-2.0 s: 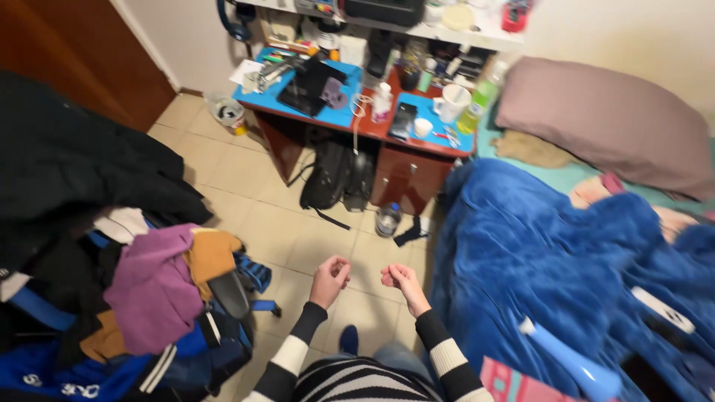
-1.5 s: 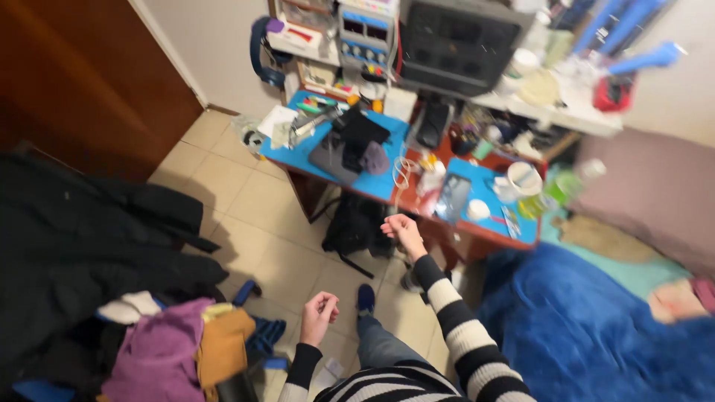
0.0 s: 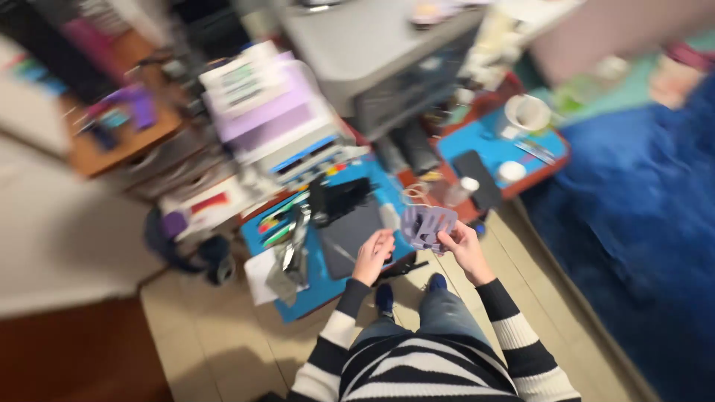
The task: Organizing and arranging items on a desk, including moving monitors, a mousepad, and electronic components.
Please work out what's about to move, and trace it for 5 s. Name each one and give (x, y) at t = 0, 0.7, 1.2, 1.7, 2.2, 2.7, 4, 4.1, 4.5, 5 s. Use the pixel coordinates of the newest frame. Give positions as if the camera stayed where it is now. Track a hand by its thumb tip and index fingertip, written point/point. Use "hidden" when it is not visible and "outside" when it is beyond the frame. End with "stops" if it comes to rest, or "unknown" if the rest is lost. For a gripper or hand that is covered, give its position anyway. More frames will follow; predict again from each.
purple slotted phone stand: (428, 228) outside outside hidden hidden hidden hidden hidden hidden hidden
left hand: (391, 241)/(393, 236) outside outside outside unknown
right hand: (440, 232)/(437, 226) outside outside unknown

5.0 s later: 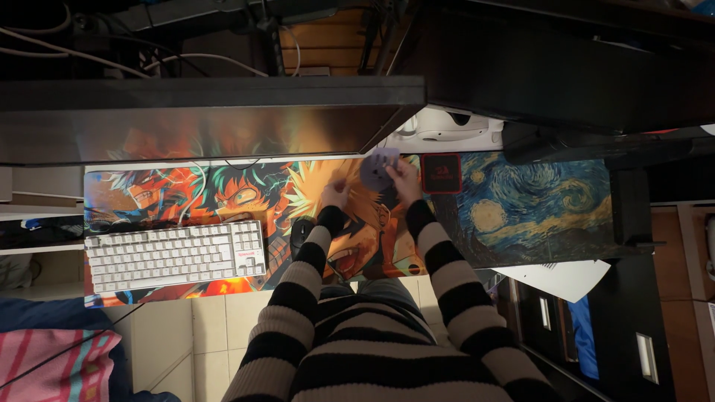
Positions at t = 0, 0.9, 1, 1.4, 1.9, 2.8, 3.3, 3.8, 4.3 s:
left hand: (349, 183)/(344, 178) (349, 224)/(347, 197) (349, 225)/(347, 197) (349, 228)/(346, 197) (359, 244)/(365, 207) (396, 259)/(392, 225) (418, 285)/(421, 244) (415, 280)/(420, 247) (412, 279)/(417, 251)
right hand: (386, 167)/(384, 164) (424, 195)/(443, 167) (422, 195)/(441, 167) (423, 194)/(442, 170) (447, 237)/(464, 224) (554, 259)/(574, 257) (610, 248)/(616, 247) (604, 238)/(613, 240) (602, 235)/(608, 238)

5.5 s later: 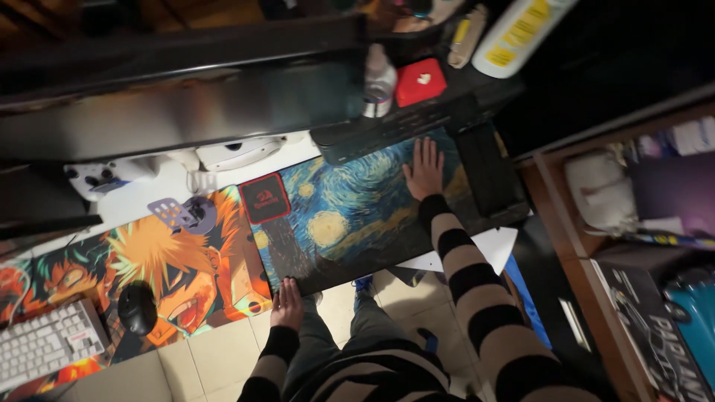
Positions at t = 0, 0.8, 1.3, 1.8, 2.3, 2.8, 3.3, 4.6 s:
left hand: (295, 293)/(290, 275) (301, 299)/(296, 279) (303, 330)/(297, 311) (287, 328)/(282, 326) (291, 328)/(287, 325) (284, 319)/(273, 306) (284, 280)/(255, 258) (301, 329)/(301, 333)
right hand: (404, 164)/(418, 139) (357, 170)/(373, 150) (292, 237)/(299, 208) (298, 312)/(281, 293) (304, 313)/(290, 307) (299, 274)/(294, 264) (251, 253)/(238, 230) (256, 233)/(252, 209)

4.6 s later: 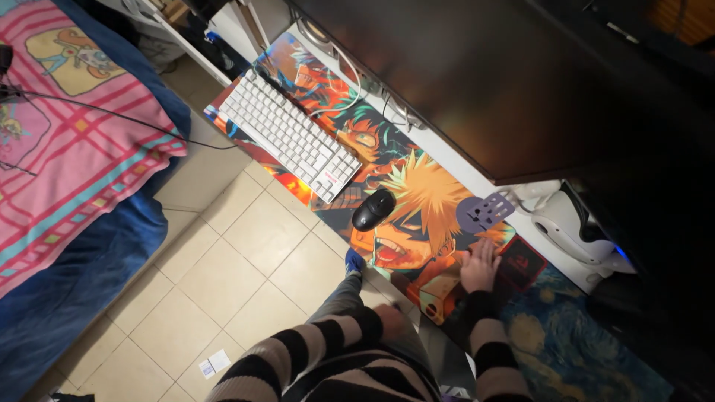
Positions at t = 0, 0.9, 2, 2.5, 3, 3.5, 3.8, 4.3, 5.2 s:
white keyboard: (289, 135) (289, 135) (289, 135) (289, 135) (289, 135) (289, 135) (289, 135) (289, 135) (267, 67)
left hand: (400, 334)/(395, 334) (319, 312)/(321, 313) (268, 211)/(269, 214) (269, 187)/(270, 190) (296, 181)/(294, 183) (307, 170)/(304, 171) (291, 158)/(288, 159) (232, 98)/(232, 99) (222, 41)/(218, 37)
right hand: (464, 251)/(484, 237) (418, 274)/(439, 261) (327, 216)/(329, 222) (352, 208)/(349, 208) (331, 191)/(327, 194) (340, 188)/(339, 192) (335, 169)/(333, 170) (336, 155)/(340, 151) (339, 135)/(343, 139)

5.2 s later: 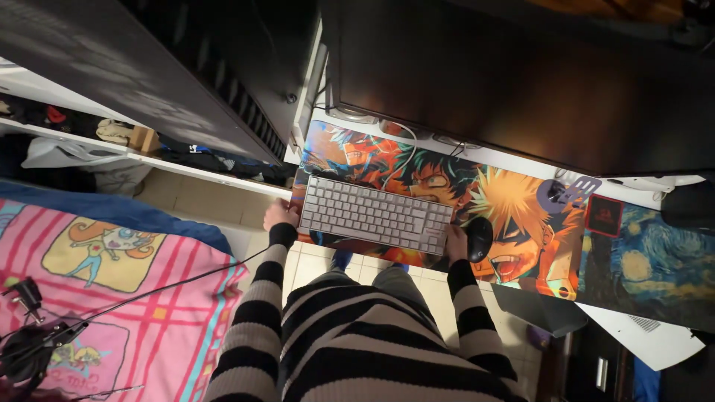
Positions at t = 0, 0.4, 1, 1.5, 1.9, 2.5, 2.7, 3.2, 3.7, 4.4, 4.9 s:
black computer mouse: (478, 239) (478, 239) (478, 239) (483, 234) (475, 221) (480, 225) (478, 221) (516, 234) (538, 249) (517, 256) (517, 256)
left hand: (296, 206)/(288, 204) (310, 182)/(308, 191) (311, 177)/(306, 187) (308, 184)/(306, 186) (307, 183)/(305, 185) (310, 184)/(306, 185) (310, 186)/(305, 187) (307, 185)/(303, 187) (306, 185)/(300, 189) (316, 189)/(308, 194) (317, 191)/(313, 192)
right hand: (447, 224)/(446, 223) (453, 214)/(442, 219) (451, 208)/(445, 206) (467, 242)/(510, 237) (460, 230)/(497, 225) (454, 221)/(448, 222) (467, 225)/(481, 224) (503, 240)/(524, 226) (528, 257)/(558, 244) (457, 219)/(460, 206) (462, 215)/(455, 214)

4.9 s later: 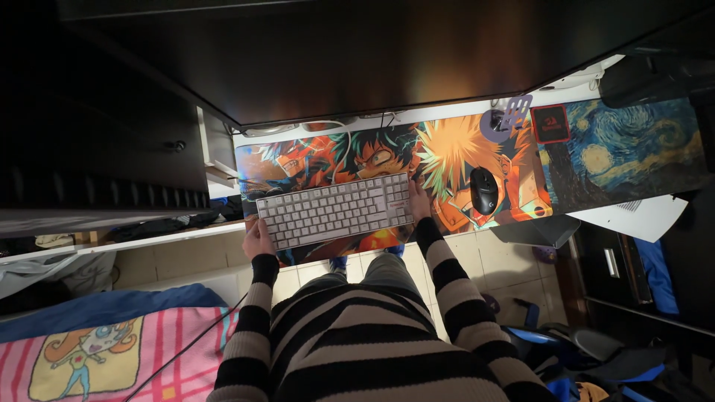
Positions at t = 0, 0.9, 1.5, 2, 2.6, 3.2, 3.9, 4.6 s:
left hand: (261, 218)/(261, 219) (268, 218)/(265, 219) (318, 226)/(313, 220) (450, 252)/(446, 252) (610, 391)/(603, 386) outside outside outside
right hand: (411, 180)/(407, 180) (413, 185)/(410, 183) (420, 209)/(422, 207) (494, 256)/(488, 261) outside outside outside outside

